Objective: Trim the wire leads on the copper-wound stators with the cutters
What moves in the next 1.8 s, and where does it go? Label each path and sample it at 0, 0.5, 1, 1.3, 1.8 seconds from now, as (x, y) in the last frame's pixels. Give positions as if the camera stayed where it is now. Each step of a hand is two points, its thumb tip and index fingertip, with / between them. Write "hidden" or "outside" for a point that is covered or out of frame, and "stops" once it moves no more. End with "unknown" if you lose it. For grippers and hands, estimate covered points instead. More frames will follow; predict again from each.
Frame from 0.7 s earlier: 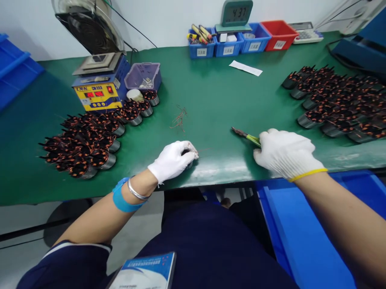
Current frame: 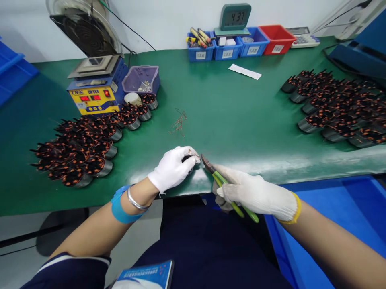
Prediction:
right hand: (215, 192)/(204, 178) (214, 193)/(207, 186) (214, 193)/(211, 188) (213, 190)/(211, 187) (213, 189)/(213, 182)

